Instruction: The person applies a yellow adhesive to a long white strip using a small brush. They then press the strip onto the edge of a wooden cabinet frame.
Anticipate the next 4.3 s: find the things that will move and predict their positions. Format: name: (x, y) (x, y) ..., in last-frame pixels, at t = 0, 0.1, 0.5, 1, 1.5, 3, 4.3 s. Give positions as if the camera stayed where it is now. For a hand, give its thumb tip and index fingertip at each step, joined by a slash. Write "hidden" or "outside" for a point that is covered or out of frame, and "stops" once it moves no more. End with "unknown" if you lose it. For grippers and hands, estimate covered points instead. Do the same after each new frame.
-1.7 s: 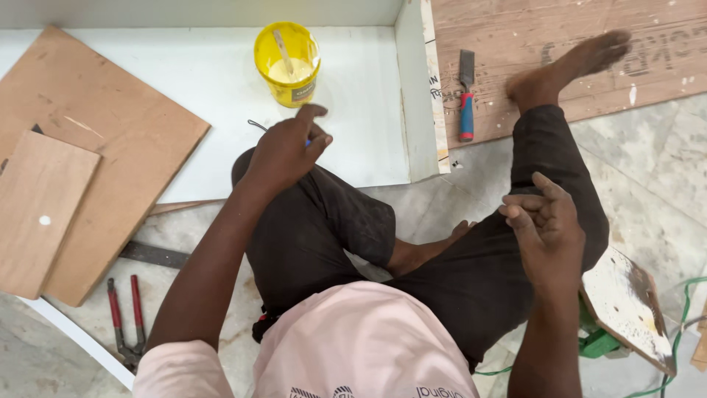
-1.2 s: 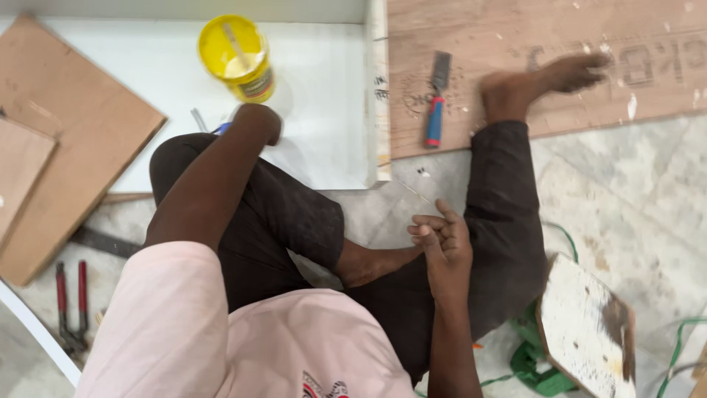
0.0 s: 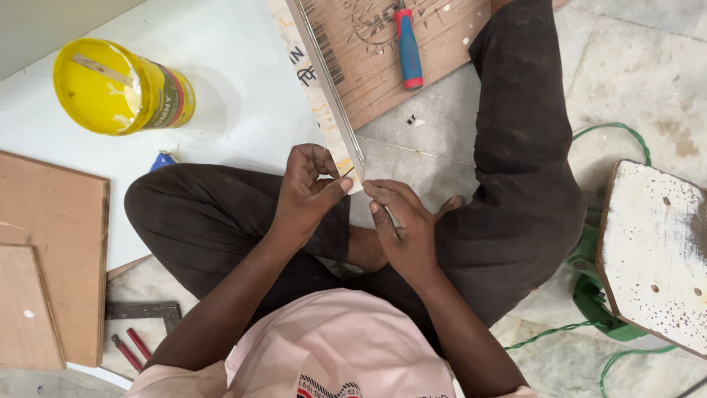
long white edge strip with black markings: (294, 46) (293, 47) (296, 40) (327, 35) (354, 36) (340, 52) (372, 50)
left hand: (349, 184)/(329, 157) (348, 184)/(329, 156) (332, 174)/(328, 158) (349, 167)/(348, 158) (355, 172)/(358, 163) (318, 62)/(299, 14) (320, 46)/outside
right hand: (374, 203)/(367, 187) (373, 204)/(366, 187) (365, 201)/(369, 176) (358, 188)/(365, 170) (359, 198)/(370, 184) (345, 140)/(348, 110) (325, 99)/(332, 60)

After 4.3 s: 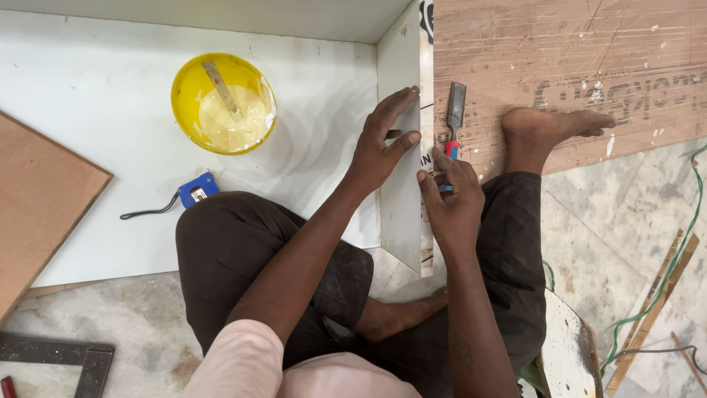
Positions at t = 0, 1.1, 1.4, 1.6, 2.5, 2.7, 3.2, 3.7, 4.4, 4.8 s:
long white edge strip with black markings: (426, 144) (427, 151) (427, 151) (427, 158) (428, 152) (425, 155) (425, 157) (429, 158) stops
left hand: (421, 135)/(413, 91) (419, 128)/(412, 86) (417, 105)/(412, 68) (417, 90)/(411, 51) (418, 75)/(413, 42) (421, 57)/(410, 25) (418, 56)/(412, 18) stops
right hand: (419, 175)/(435, 150) (420, 165)/(438, 134) (419, 158)/(436, 128) (418, 155)/(436, 125) (421, 146)/(439, 117) (423, 133)/(443, 99) (427, 51)/(433, 22) (427, 53)/(434, 24) (429, 49)/(433, 22) (431, 47)/(442, 14)

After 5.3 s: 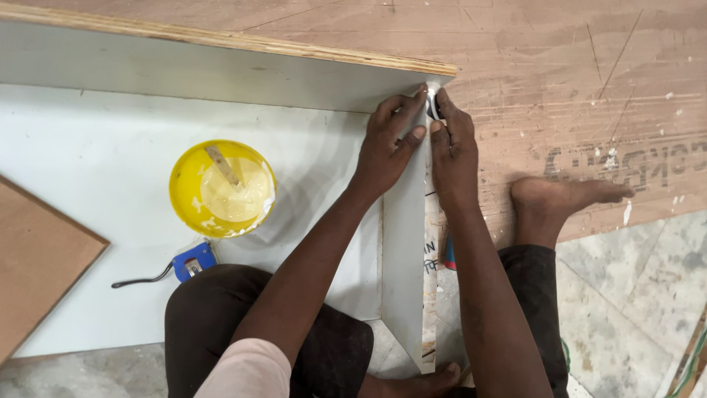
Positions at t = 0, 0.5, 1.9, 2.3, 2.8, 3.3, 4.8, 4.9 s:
long white edge strip with black markings: (431, 224) (432, 224) (433, 222) (434, 222) (434, 223) (434, 223) (419, 224) (412, 220)
left hand: (427, 130)/(423, 90) (422, 128)/(424, 94) (426, 129)/(420, 89) (425, 130)/(422, 91) (427, 132)/(425, 92) (430, 133)/(424, 93) (420, 142)/(414, 89) (413, 140)/(407, 89)
right hand: (434, 122)/(442, 93) (439, 124)/(445, 92) (432, 120)/(440, 93) (434, 118)/(441, 93) (435, 121)/(445, 89) (437, 123)/(447, 91) (424, 125)/(430, 94) (418, 120)/(426, 88)

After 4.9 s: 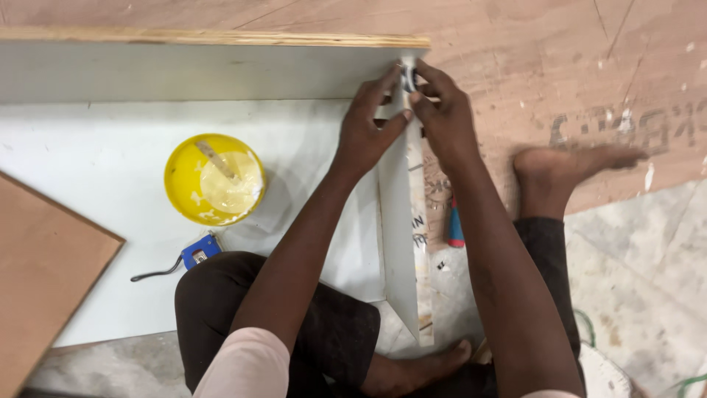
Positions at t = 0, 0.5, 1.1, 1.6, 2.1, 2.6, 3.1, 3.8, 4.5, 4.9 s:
long white edge strip with black markings: (418, 199) (388, 179) (384, 181) (386, 184) (382, 184) (379, 178) (384, 174) (394, 181) stops
left hand: (409, 116)/(395, 64) (389, 124)/(375, 75) (386, 122)/(374, 71) (383, 125)/(375, 69) (380, 126)/(383, 53) (388, 119)/(378, 50) (376, 212)/(365, 173) (376, 287)/(373, 261) (379, 290)/(379, 266) (379, 290)/(378, 267)
right hand: (411, 94)/(417, 60) (401, 105)/(389, 77) (403, 122)/(389, 85) (397, 103)/(398, 70) (395, 92)/(396, 56) (395, 92)/(399, 57) (401, 218)/(395, 192) (408, 297)/(404, 276) stops

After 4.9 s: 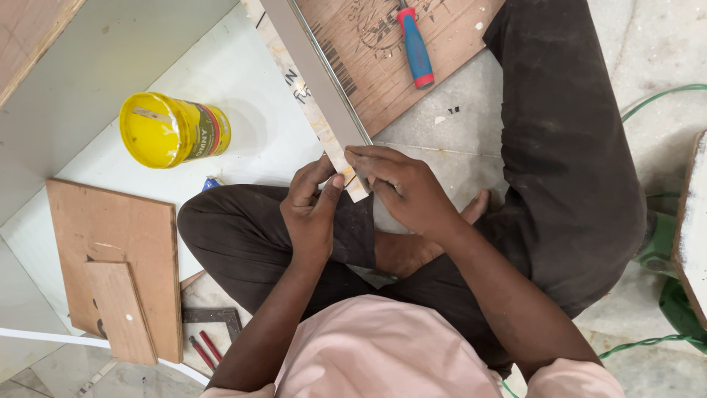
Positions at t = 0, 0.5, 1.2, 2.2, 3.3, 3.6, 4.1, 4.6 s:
long white edge strip with black markings: (279, 53) (271, 53) (269, 49) (269, 59) (279, 59) (282, 51) (288, 55) (294, 53)
left hand: (340, 180)/(330, 156) (351, 187)/(329, 153) (354, 184)/(328, 144) (327, 138)/(305, 112) (292, 55)/(270, 42) (275, 14)/(249, 3) outside outside
right hand: (372, 181)/(351, 159) (389, 196)/(362, 178) (357, 206)/(356, 178) (352, 208)/(356, 179) (359, 206)/(360, 182) (359, 205)/(361, 182) (361, 207)/(362, 181) (365, 201)/(365, 178)

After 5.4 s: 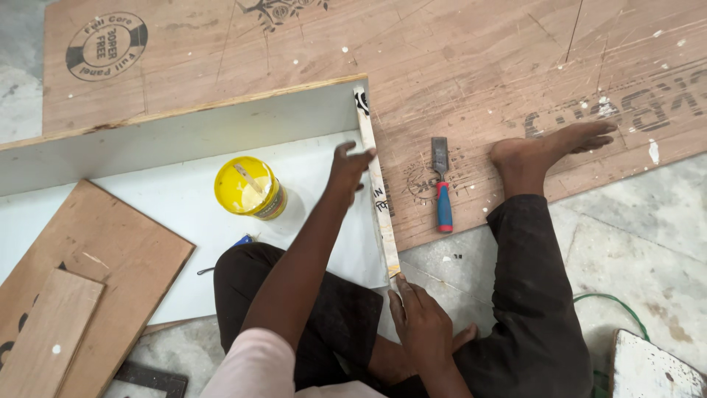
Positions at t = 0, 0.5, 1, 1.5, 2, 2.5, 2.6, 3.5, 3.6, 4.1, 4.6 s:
long white edge strip with black markings: (376, 179) (368, 178) (368, 177) (372, 174) (374, 175) (374, 177) (373, 177) (370, 175) (372, 176) (368, 171) (367, 167)
left hand: (374, 151)/(352, 148) (355, 95)/(339, 105) (357, 122)/(336, 124) (375, 121)/(355, 92) (400, 249)/(411, 198) (381, 126)/(364, 94) (382, 133)/(365, 103) (384, 315)/(400, 273) (374, 261)/(381, 226) (376, 174)/(356, 146) (374, 163)/(352, 135)
right hand: (392, 294)/(401, 278) (389, 294)/(397, 276) (388, 295)/(398, 277) (390, 292)/(400, 275) (390, 291)/(401, 274) (391, 293)/(401, 277) (391, 293)/(401, 277) (399, 297)/(405, 276) (407, 293)/(411, 278) (379, 232)/(391, 217) (377, 235)/(396, 216)

